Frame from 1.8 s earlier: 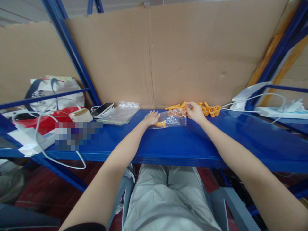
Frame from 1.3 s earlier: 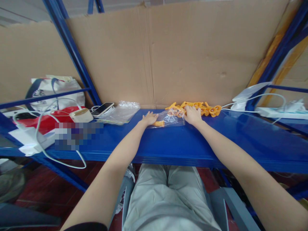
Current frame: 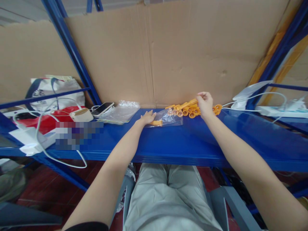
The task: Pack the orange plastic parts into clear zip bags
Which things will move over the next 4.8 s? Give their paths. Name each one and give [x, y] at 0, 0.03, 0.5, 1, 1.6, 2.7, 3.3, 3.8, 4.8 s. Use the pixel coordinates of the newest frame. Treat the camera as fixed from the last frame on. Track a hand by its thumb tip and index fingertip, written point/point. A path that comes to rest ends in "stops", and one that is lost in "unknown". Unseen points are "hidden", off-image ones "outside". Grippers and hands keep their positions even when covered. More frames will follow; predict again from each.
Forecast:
clear zip bag with colorful header: [163, 118] [163, 118] [163, 119] [164, 122] [169, 124] stops
orange plastic part: [155, 123] [155, 123] [155, 123] [158, 126] [162, 127] [160, 126] stops
orange plastic part: [191, 103] [190, 103] [175, 117] [172, 118] [167, 119] stops
left hand: [155, 112]/[153, 110] [155, 112]/[153, 110] [153, 110]/[147, 108] [159, 112]/[159, 115] [160, 107]/[163, 112] [165, 115]/[163, 115] [161, 114]/[161, 114] stops
right hand: [196, 97]/[195, 94] [195, 98]/[194, 95] [181, 111]/[180, 110] [176, 119]/[175, 118] [172, 121]/[168, 115] [171, 125]/[169, 123] [208, 108]/[210, 101] [209, 111]/[210, 107] [207, 96]/[208, 90]

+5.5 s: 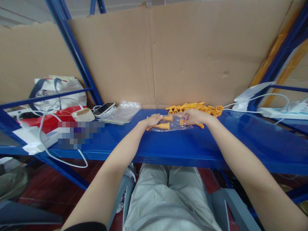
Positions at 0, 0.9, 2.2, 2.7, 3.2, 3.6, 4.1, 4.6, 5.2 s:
orange plastic part: [191, 123] [181, 118] [173, 121] [170, 117] stops
left hand: [162, 115]/[162, 114] [166, 115]/[165, 117] [159, 108]/[161, 110] [157, 107]/[157, 110] [154, 107]/[157, 110] [156, 107]/[157, 111] [156, 107]/[158, 111] [157, 108]/[159, 112] [161, 115]/[163, 113]
right hand: [185, 123]/[182, 120] [189, 120]/[189, 122] [176, 123]/[178, 126] [177, 115]/[178, 116] [177, 121]/[176, 122] [175, 117]/[175, 119] [175, 117]/[174, 120] unknown

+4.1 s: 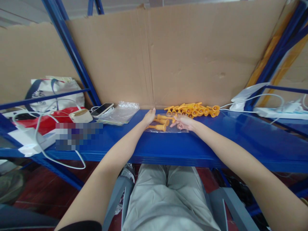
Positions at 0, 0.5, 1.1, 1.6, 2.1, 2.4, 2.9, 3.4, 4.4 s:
orange plastic part: hidden hidden hidden hidden hidden [191, 106] [191, 106] [190, 104] [180, 119]
left hand: [154, 108]/[156, 111] [155, 108]/[157, 112] [159, 115]/[162, 114] [160, 116]/[162, 113] [161, 116]/[160, 111] [161, 116]/[160, 113] [156, 114]/[155, 112] stops

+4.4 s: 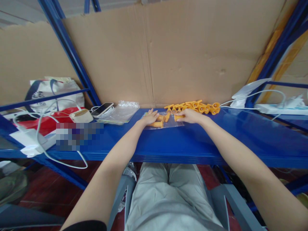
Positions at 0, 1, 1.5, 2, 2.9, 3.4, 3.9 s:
orange plastic part: [180, 117] [172, 122] [173, 124] [167, 124] [162, 121] stops
left hand: [158, 113]/[157, 111] [163, 111]/[160, 109] [166, 115]/[161, 110] unknown
right hand: [177, 120]/[174, 119] [170, 125]/[171, 126] [178, 118]/[180, 121] [170, 121]/[174, 125] [187, 111]/[186, 106] stops

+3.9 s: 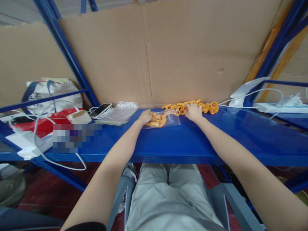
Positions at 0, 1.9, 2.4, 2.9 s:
orange plastic part: [186, 110] [174, 119] [170, 119] [165, 120]
right hand: [185, 110]/[184, 107] [180, 119]/[179, 119] [173, 120]/[174, 120] [169, 121]/[168, 123]

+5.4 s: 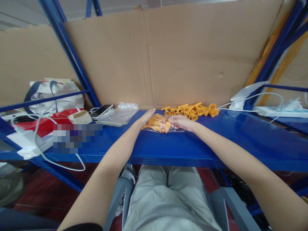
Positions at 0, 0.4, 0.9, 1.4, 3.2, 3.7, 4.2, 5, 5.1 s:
clear zip bag with colorful header: [162, 124] [161, 124] [158, 122] [156, 121] [163, 133] [166, 130] stops
orange plastic part: [193, 114] [193, 114] [190, 112] [187, 112] [176, 127] stops
left hand: [156, 108]/[158, 109] [160, 111]/[162, 109] [161, 115]/[161, 118] [159, 113]/[158, 117] [158, 115]/[157, 116] [157, 117]/[156, 116] [155, 117]/[157, 115] [157, 119]/[157, 116] [157, 119]/[157, 116]
right hand: [168, 122]/[169, 122] [171, 122]/[168, 120] [189, 112]/[186, 108] [186, 114]/[186, 109] [176, 118]/[177, 120] [179, 116]/[179, 115] stops

